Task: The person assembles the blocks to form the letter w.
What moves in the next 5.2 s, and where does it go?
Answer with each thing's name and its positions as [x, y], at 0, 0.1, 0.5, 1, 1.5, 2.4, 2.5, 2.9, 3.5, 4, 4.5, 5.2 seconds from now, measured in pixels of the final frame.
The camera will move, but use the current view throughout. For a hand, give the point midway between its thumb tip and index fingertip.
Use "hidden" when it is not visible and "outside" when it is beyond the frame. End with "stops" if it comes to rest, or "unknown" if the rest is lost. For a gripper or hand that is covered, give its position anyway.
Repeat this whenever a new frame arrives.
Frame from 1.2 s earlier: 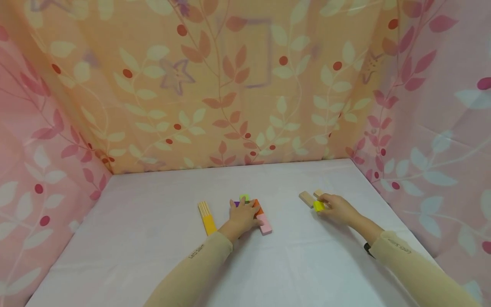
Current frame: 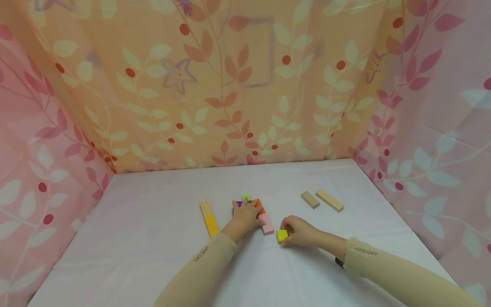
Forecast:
long plain wooden block: [330, 200] [330, 200] [330, 200] [330, 200] [330, 200] [328, 197] [328, 198] [328, 194] [315, 201] [301, 205] [294, 211] [289, 216]
right hand: [280, 240] [279, 241] [279, 240] [279, 238] [302, 214] [334, 203] [334, 204] [332, 199] [318, 190] [301, 193] [293, 201] [289, 213]

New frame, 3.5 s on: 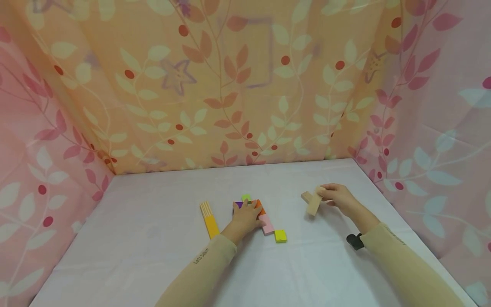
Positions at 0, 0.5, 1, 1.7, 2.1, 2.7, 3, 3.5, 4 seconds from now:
long plain wooden block: [315, 201] [301, 205] [294, 212] [289, 216] stops
short plain wooden block: [307, 197] [307, 197] [307, 197] [307, 197] [307, 197] [309, 198] [310, 193] [299, 187] [291, 195]
right hand: [318, 190] [301, 194] [293, 201] [289, 213] [289, 211] [311, 201] [312, 198] [303, 182] [290, 188]

